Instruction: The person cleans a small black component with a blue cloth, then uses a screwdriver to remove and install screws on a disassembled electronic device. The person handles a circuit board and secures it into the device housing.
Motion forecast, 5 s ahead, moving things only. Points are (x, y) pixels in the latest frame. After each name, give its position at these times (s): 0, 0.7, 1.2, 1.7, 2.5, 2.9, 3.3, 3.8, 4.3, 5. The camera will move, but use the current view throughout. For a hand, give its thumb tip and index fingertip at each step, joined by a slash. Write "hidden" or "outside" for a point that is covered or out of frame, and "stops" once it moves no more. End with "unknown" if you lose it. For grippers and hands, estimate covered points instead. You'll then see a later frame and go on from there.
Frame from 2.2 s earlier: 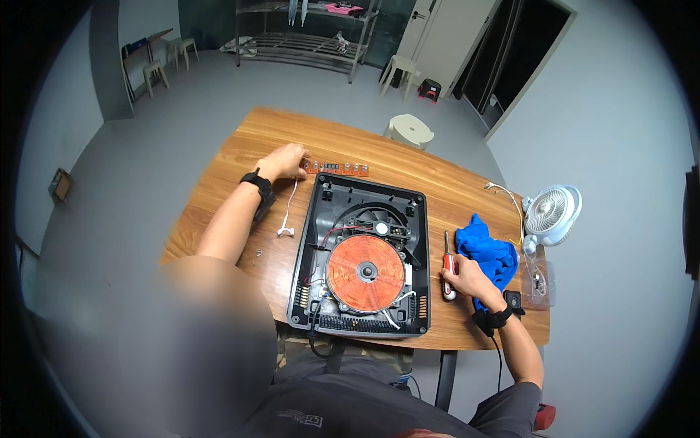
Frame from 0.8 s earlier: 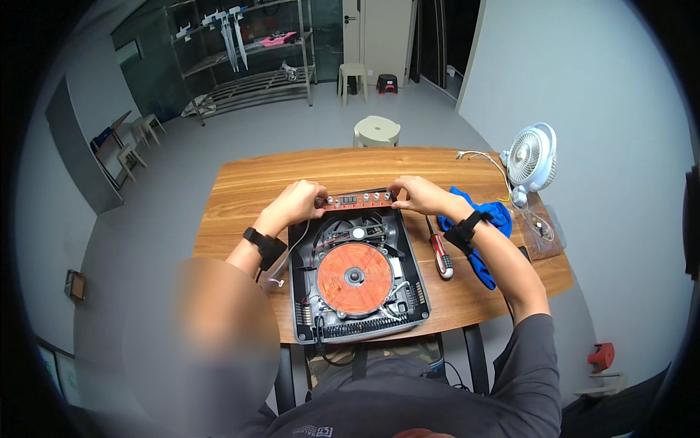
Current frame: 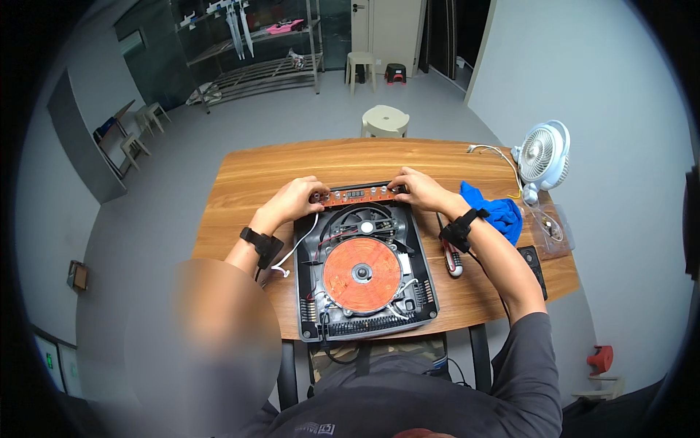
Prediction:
left hand: (322, 208)/(327, 193) (314, 196)/(318, 186) (310, 196)/(308, 180) (312, 198)/(311, 184) (305, 200)/(309, 189) (308, 210)/(313, 202) (307, 211)/(310, 190) (306, 213)/(311, 192) (307, 214)/(309, 195) (299, 217)/(308, 196)
right hand: (397, 199)/(390, 187) (398, 186)/(393, 178) (392, 184)/(393, 180) (393, 190)/(394, 186) (390, 187)/(390, 180) (394, 198)/(393, 190) stops

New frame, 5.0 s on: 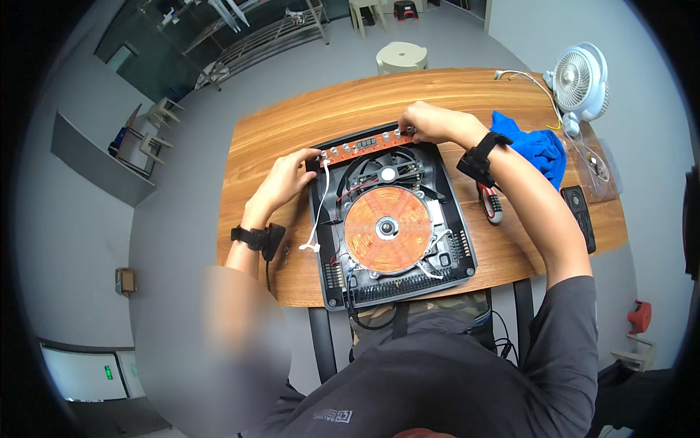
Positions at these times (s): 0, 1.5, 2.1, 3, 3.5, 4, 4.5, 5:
orange control circuit board with white cable: (364, 145) (367, 146) (354, 152) (351, 155) (353, 153) (355, 152) stops
left hand: (314, 175)/(320, 151) (336, 254)/(333, 247) (344, 249)/(341, 242) (347, 247)/(339, 245) (347, 248)/(340, 246) (348, 248)/(340, 244) (329, 212)/(323, 207) (335, 212)/(323, 211)

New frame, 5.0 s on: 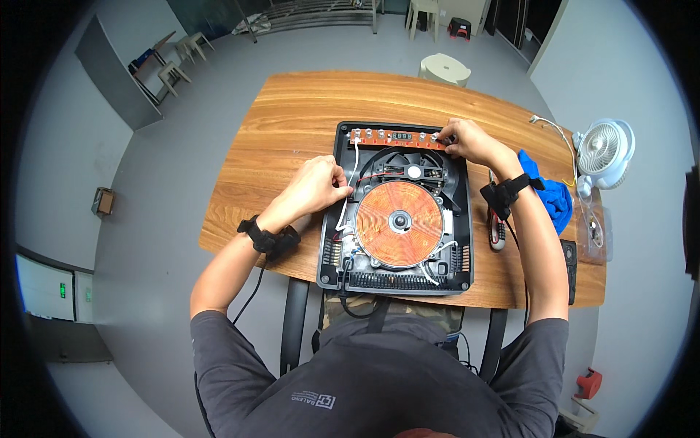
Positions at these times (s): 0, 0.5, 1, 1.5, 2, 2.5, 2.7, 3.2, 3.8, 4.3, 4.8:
red and white screwdriver: (495, 224) (495, 224) (495, 224) (495, 224) (495, 224) (495, 224) (495, 224) (493, 207) (468, 188) (454, 191) (460, 194)
small metal screw: hidden hidden hidden hidden hidden hidden (325, 144) (372, 156) (394, 162) (400, 166) (403, 168)
left hand: (349, 191)/(337, 186) (348, 193)/(339, 188) (303, 151)/(302, 144) (296, 152)/(295, 148) (297, 147)/(294, 145) (313, 145)/(312, 141) (324, 146)/(322, 141) (369, 158)/(367, 154) (390, 164)/(390, 162) (394, 167)/(393, 165) (398, 170)/(399, 167)
right hand: (449, 152)/(439, 139) (448, 152)/(439, 140) (447, 152)/(437, 138) (447, 152)/(437, 138) (445, 151)/(433, 137) (446, 149)/(435, 128) (470, 150)/(467, 133) (478, 212)/(499, 201) (470, 201)/(467, 178) (459, 204)/(455, 179) (461, 206)/(458, 182)

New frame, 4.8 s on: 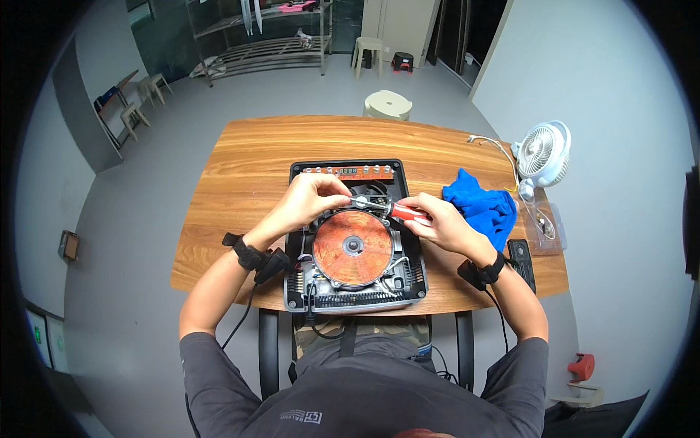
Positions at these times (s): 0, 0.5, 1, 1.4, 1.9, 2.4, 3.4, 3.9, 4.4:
orange control circuit board with white cable: (348, 173) (348, 173) (360, 173) (378, 174) (377, 175) (379, 176) (375, 175) stops
red and white screwdriver: (401, 211) (408, 212) (441, 161) (416, 139) (409, 140) (406, 139) (403, 144) (408, 147) (416, 148)
small metal screw: (351, 198) (356, 205) (396, 165) (392, 169) hidden hidden hidden hidden hidden
left hand: (347, 200)/(348, 198) (352, 208)/(352, 203) (349, 186)/(360, 167) (368, 179)/(370, 169) stops
right hand: (406, 225)/(402, 204) (413, 228)/(408, 210) (457, 174)/(460, 158) (422, 151)/(428, 131) (416, 153)/(419, 134) (413, 152)/(416, 135) (386, 124)/(406, 133) (399, 125)/(408, 130) (393, 122)/(408, 131)

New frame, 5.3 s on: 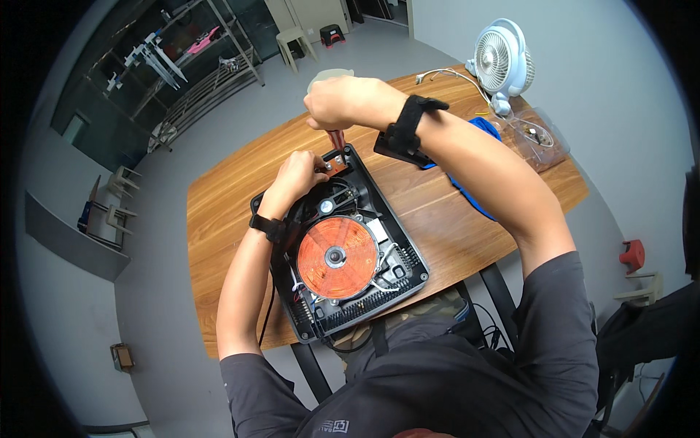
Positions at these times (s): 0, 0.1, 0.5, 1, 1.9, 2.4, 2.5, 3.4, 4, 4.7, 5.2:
orange control circuit board with white cable: (331, 168) (331, 167) (332, 167) (331, 168) (330, 168) (330, 168) (330, 169) (320, 173) (302, 184) stops
left hand: (324, 179)/(322, 167) (324, 179)/(323, 167) (325, 178)/(323, 168) (324, 179)/(322, 167) (322, 180)/(320, 168) (323, 180)/(323, 166) (323, 179)/(322, 167) (317, 177)/(317, 164) (234, 221)/(234, 214) (236, 240)/(236, 240) (236, 233)/(234, 232)
right hand: (321, 122)/(329, 119) (318, 119)/(326, 114) (324, 119)/(329, 116) (323, 118)/(329, 118) (321, 122)/(323, 124) (331, 126)/(329, 126) (325, 127)/(329, 128) (330, 130)/(345, 123) (327, 133)/(346, 126) (327, 136)/(345, 128) (328, 135)/(340, 139)

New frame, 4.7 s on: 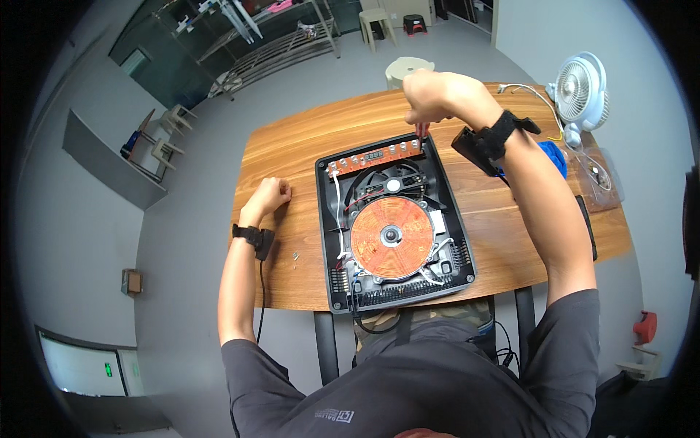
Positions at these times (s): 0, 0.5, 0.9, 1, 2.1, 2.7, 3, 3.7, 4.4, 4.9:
orange control circuit board with white cable: (374, 158) (374, 158) (374, 158) (374, 158) (374, 158) (374, 158) (374, 158) (379, 156) (402, 151) (401, 152)
red and white screwdriver: (422, 129) (419, 133) (402, 107) (389, 109) (378, 125) (381, 127) (384, 127) (404, 121) (430, 110) (423, 112)
small metal screw: hidden hidden (330, 161) (328, 157) (340, 155) (345, 156) (347, 156) (365, 152) (417, 144) (418, 144)
left hand: (288, 196)/(287, 195) (291, 189)/(289, 187) (323, 164)/(322, 161) (325, 159)/(325, 154) (337, 159)/(339, 153) (341, 161)/(342, 154) (345, 161)/(346, 153) (359, 165)/(361, 147) (392, 161)/(396, 149) (390, 161)/(395, 149)
right hand: (413, 117)/(431, 114) (414, 116)/(424, 123) (397, 98)/(411, 93) (393, 98)/(405, 89) (383, 115)/(391, 107) (386, 118)/(397, 112) (390, 119)/(400, 113) (410, 112)/(420, 106) (431, 102)/(433, 92) (422, 109)/(422, 95)

